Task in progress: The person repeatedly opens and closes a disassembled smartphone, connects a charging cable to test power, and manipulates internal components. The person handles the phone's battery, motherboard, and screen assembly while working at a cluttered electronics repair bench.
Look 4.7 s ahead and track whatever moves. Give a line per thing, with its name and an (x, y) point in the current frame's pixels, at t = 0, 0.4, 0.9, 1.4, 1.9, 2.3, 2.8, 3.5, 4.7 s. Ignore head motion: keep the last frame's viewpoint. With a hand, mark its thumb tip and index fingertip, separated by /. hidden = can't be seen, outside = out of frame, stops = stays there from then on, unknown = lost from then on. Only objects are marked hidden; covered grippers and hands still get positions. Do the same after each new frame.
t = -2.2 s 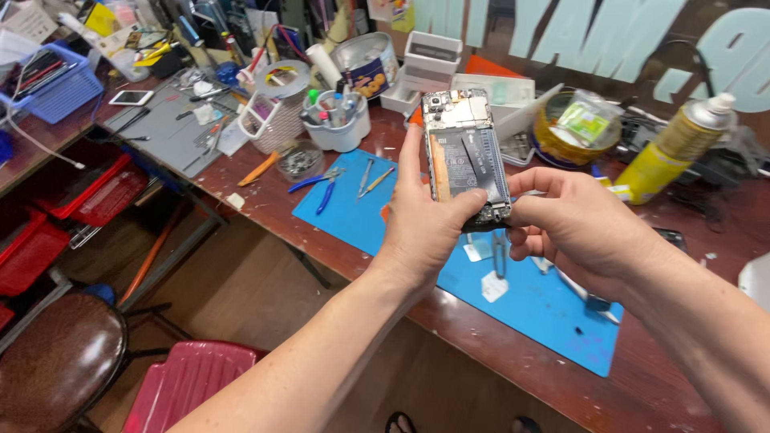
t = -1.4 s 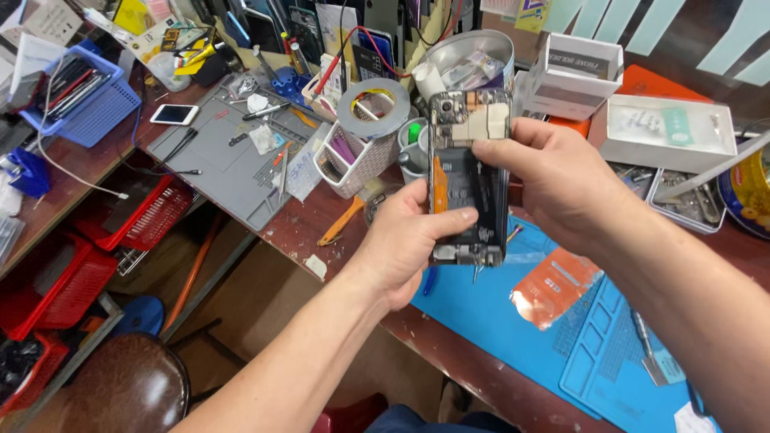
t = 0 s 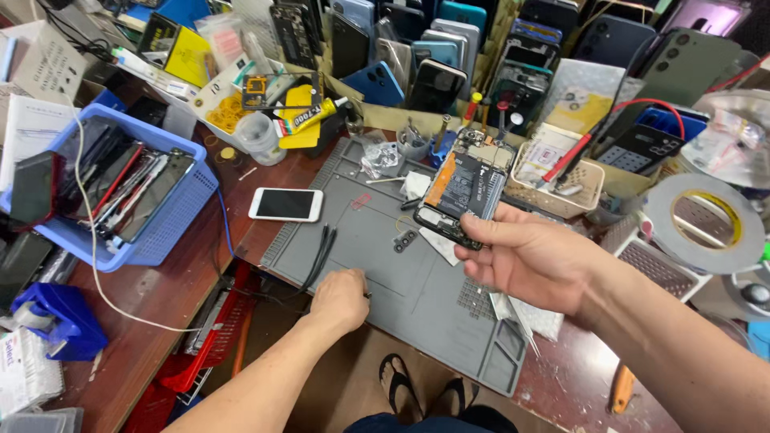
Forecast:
disassembled smartphone: (466, 188) (402, 108) (308, 47) (280, 33) (277, 32) (246, 40) (115, 66) (43, 95) (46, 102)
black multi-head charging cable: (315, 267) (353, 158) (170, 190) (143, 196) (139, 196) (106, 208) (33, 263) outside (8, 281)
left hand: (360, 297)/(358, 286) (350, 180)/(357, 177) (261, 117)/(282, 121) (240, 119)/(264, 117) (233, 125)/(252, 118) (203, 120)/(234, 100) (118, 77)/(147, 53) (29, 109)/(57, 55) (32, 129)/(63, 96)
right hand: (467, 216)/(459, 215) (391, 142)/(388, 138) (283, 91)/(286, 77) (253, 87)/(255, 71) (255, 97)/(257, 81) (227, 103)/(226, 96) (83, 148)/(138, 130) (58, 133)/(73, 156) (69, 138)/(101, 141)

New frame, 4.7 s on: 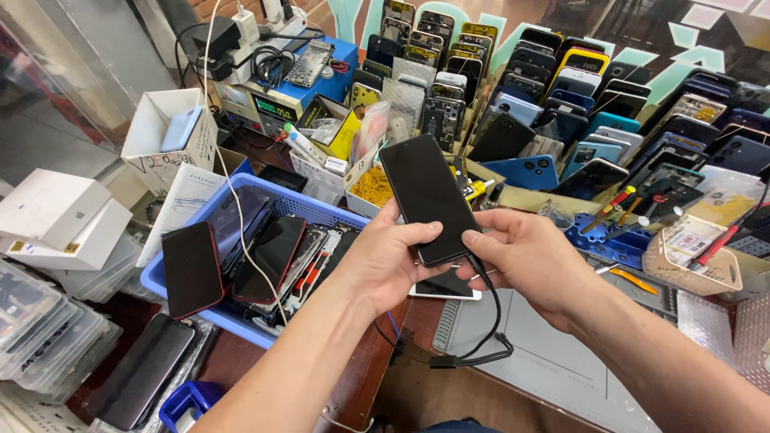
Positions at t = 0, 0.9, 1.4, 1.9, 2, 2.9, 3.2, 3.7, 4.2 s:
disassembled smartphone: (430, 200) (424, 198) (423, 196) (416, 194) (414, 194) (416, 195) (418, 198) (420, 196) (459, 183)
black multi-head charging cable: (463, 356) (461, 356) (460, 357) (462, 352) (465, 349) (462, 349) (462, 350) (458, 358) (444, 368)
left hand: (436, 224)/(431, 193) (425, 231)/(421, 186) (426, 231)/(423, 183) (421, 226)/(422, 188) (417, 224)/(418, 187) (420, 223)/(421, 192) (421, 225)/(425, 191) (424, 228)/(423, 189) (491, 228)/(475, 183)
right hand: (463, 232)/(455, 230) (466, 235)/(454, 229) (462, 233)/(452, 229) (468, 245)/(462, 223) (474, 239)/(462, 219) (471, 233)/(459, 229) (472, 233)/(458, 229) (468, 240)/(470, 205) (456, 254)/(470, 204)

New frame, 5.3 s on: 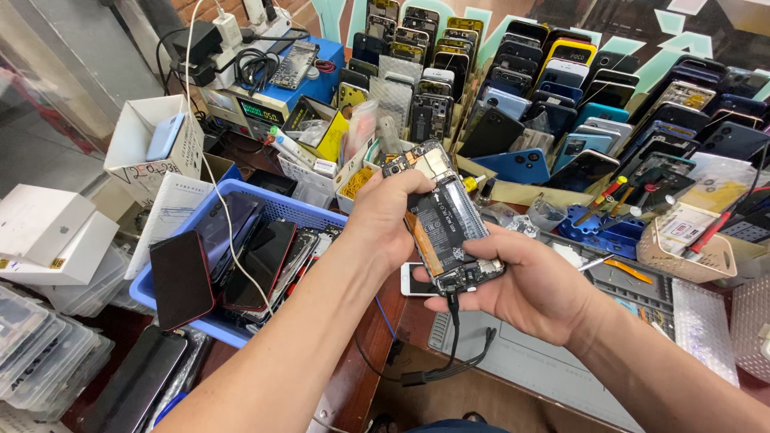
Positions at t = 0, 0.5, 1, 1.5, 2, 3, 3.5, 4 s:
disassembled smartphone: (443, 216) (449, 208) (449, 208) (448, 213) (448, 218) (412, 198) (400, 208) (398, 204)
black multi-head charging cable: (445, 367) (448, 360) (448, 361) (446, 364) (448, 365) (425, 370) (417, 371) (416, 367)
left hand: (427, 181)/(421, 166) (409, 175)/(432, 162) (418, 179)/(426, 162) (421, 183)/(428, 167) (418, 190)/(422, 179) (396, 179)/(416, 176) (387, 169)/(412, 171) (389, 185)/(412, 168)
right hand: (471, 238)/(432, 220) (495, 195)/(437, 207) (494, 195)/(435, 208) (490, 199)/(436, 208) (488, 203)/(435, 217) (426, 251)/(435, 193) (456, 222)/(426, 224) (428, 282)/(405, 259)

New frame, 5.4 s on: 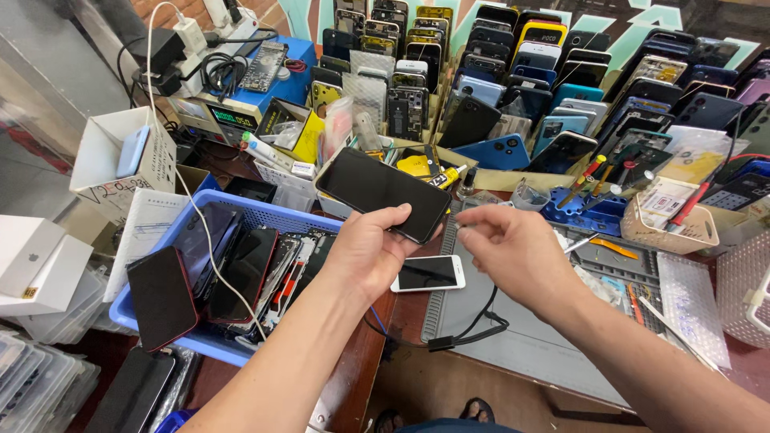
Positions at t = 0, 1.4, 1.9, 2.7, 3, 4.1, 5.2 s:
disassembled smartphone: (383, 195) outside outside outside outside outside outside
left hand: (407, 205)/(417, 191) outside outside outside outside outside outside
right hand: (465, 237)/(461, 225) outside outside outside outside outside outside

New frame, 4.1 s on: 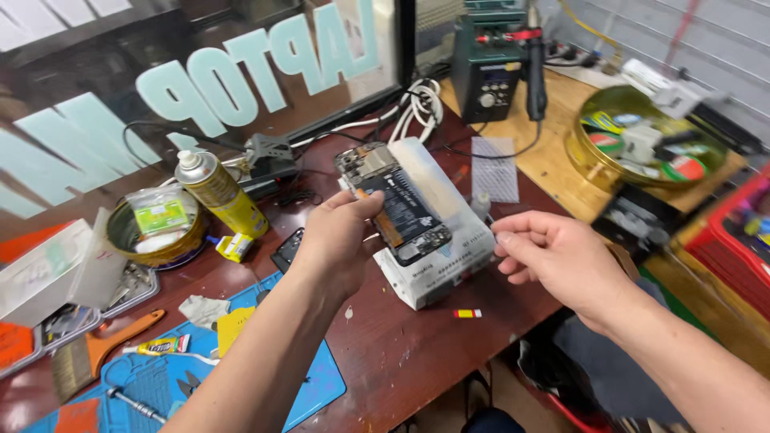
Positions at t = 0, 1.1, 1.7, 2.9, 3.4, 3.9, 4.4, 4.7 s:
disassembled smartphone: (392, 202) (403, 166) stops
left hand: (382, 193)/(387, 189) (433, 209)/(423, 193) (432, 199)/(423, 198) (420, 195)/(413, 188) (417, 194)/(409, 192) (416, 199)/(404, 196) (408, 200)/(403, 196) (437, 187)/(394, 170)
right hand: (506, 238)/(492, 233) (442, 188)/(431, 180) (448, 199)/(430, 176) (446, 186)/(445, 183) (443, 188)/(443, 185) (448, 181)/(438, 174) (446, 149)/(438, 141) (413, 140)/(400, 126)

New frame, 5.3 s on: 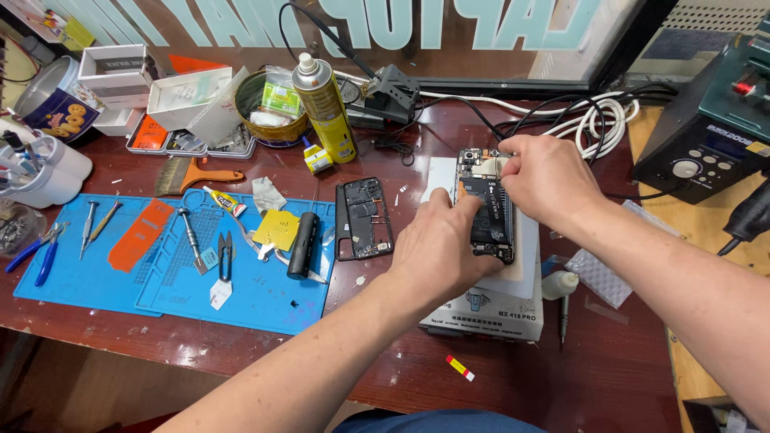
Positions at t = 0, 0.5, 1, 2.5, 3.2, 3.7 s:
left hand: (497, 269)/(475, 209) (493, 270)/(478, 226) (496, 233)/(476, 223) (477, 234)/(467, 239) (468, 256)/(462, 241) (476, 227)/(473, 239)
right hand: (511, 173)/(499, 144) (504, 173)/(489, 145) (526, 250)/(525, 235) (507, 273)/(497, 241) (522, 231)/(515, 213) (523, 189)/(519, 180)

